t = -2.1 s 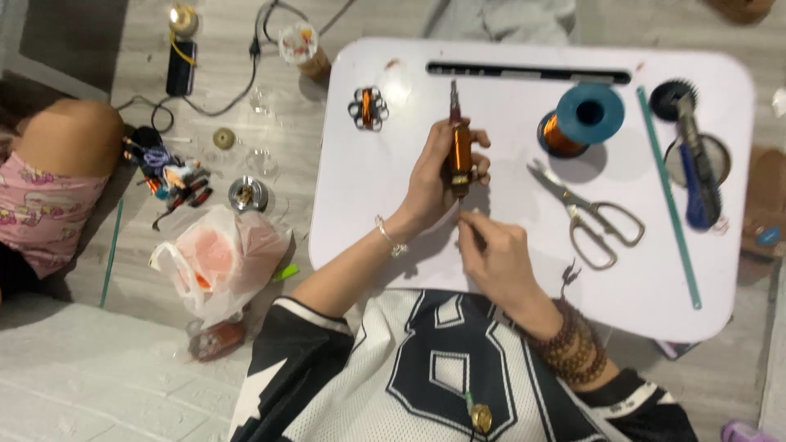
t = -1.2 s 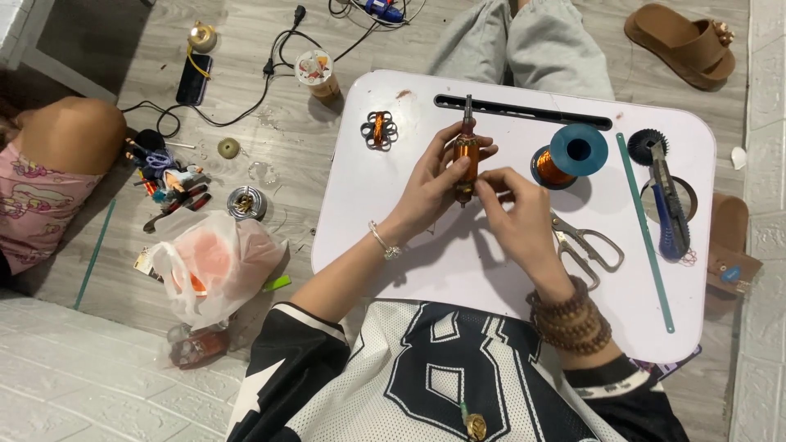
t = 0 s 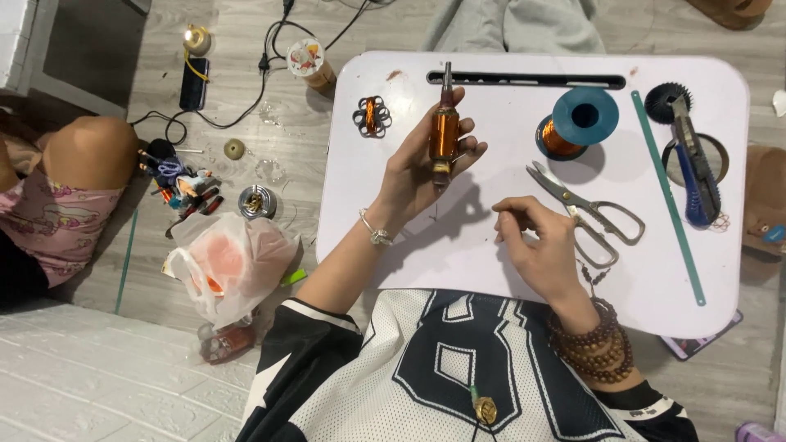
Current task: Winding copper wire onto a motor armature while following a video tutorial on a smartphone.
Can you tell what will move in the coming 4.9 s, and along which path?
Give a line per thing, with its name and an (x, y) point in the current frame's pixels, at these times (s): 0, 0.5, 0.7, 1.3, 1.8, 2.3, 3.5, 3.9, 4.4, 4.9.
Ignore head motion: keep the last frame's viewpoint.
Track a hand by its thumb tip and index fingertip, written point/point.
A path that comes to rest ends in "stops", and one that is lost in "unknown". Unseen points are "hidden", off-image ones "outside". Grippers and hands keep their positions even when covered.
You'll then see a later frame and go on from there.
copper-wound motor armature: (445, 133) (443, 139) (449, 145) (462, 158) (452, 156) (445, 146) (482, 166) (486, 170) (501, 175) (500, 175)
left hand: (425, 121)/(462, 93) (423, 129)/(464, 104) (431, 133)/(469, 108) (467, 164)/(478, 136) (444, 140)/(465, 137) (426, 132)/(453, 121) (470, 166)/(495, 136) (474, 170)/(498, 137) (488, 181)/(512, 145) (498, 192)/(517, 144)
right hand: (504, 211)/(495, 212) (491, 222)/(487, 221) (488, 217)/(484, 218) (467, 195)/(457, 212) (468, 207)/(459, 219) (505, 225)/(491, 235) (488, 224)/(469, 217) (489, 220)/(474, 218) (511, 171)/(512, 172) (526, 160)/(532, 153)

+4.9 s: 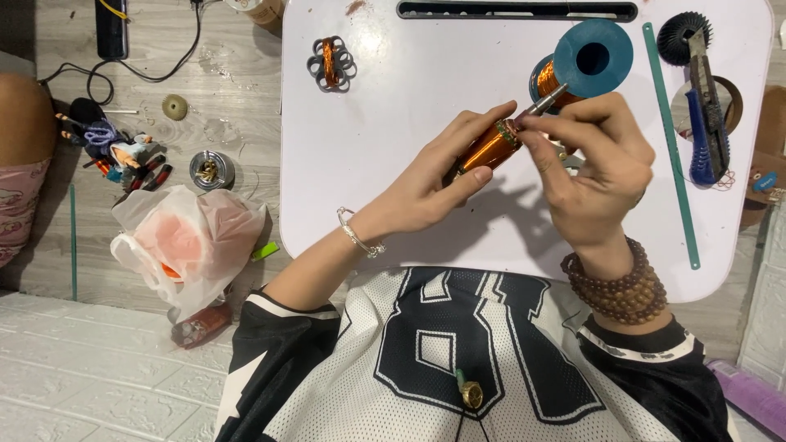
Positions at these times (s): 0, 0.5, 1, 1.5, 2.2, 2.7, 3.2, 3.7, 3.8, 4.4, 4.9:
copper-wound motor armature: (494, 145) (497, 146) (500, 146) (497, 151) (502, 156) (500, 156) (501, 158) (502, 160) stops
left hand: (491, 168)/(513, 103) (494, 169)/(516, 103) (486, 165)/(513, 105) (493, 179)/(513, 110) (502, 185)/(518, 112) (503, 182)/(515, 110) (506, 188)/(514, 115) (505, 185)/(518, 119) (505, 185)/(519, 122) (503, 183)/(517, 119) (503, 186)/(523, 123)
right hand: (525, 124)/(532, 114) (538, 161)/(528, 158) (529, 153)/(519, 148) (525, 173)/(523, 166) (522, 171)/(534, 168) (532, 165)/(534, 160) (533, 167)/(535, 160) (534, 165)/(534, 157) (532, 162)/(534, 155) (525, 176)/(541, 159) (524, 170)/(531, 160)

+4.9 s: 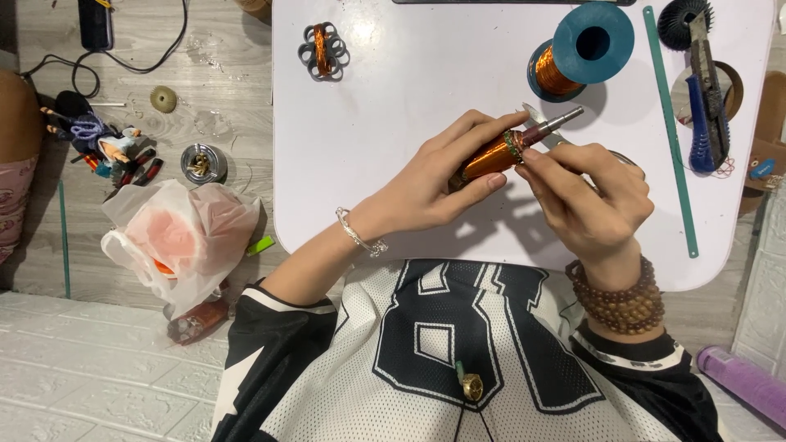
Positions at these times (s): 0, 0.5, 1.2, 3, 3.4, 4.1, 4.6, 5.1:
copper-wound motor armature: (499, 155) (499, 158) (497, 156) (475, 134) (486, 142) stops
left hand: (502, 178)/(522, 111) (505, 180)/(528, 115) (504, 181)/(522, 115) (484, 142)/(498, 96) (494, 153)/(510, 106) (491, 148)/(501, 96) (492, 154)/(502, 96) (493, 155)/(505, 95)

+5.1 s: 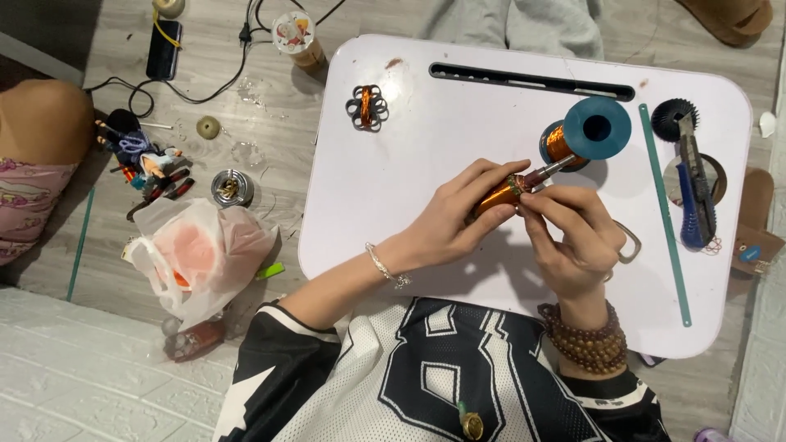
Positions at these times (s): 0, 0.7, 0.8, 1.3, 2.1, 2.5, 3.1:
copper-wound motor armature: (501, 194) (503, 199) (503, 206) (493, 214) (513, 219) (509, 223) (517, 229)
left hand: (510, 208)/(523, 161) (490, 191)/(520, 159) (488, 190)/(515, 166) (493, 184)/(497, 178) (491, 224)/(493, 220) (493, 216)/(492, 209) (504, 241)/(506, 242)
right hand: (524, 193)/(526, 198) (530, 203)/(552, 182) (534, 208)/(572, 158) (504, 225)/(513, 192) (516, 231)/(517, 205) (521, 223)/(513, 205) (539, 224)/(523, 210)

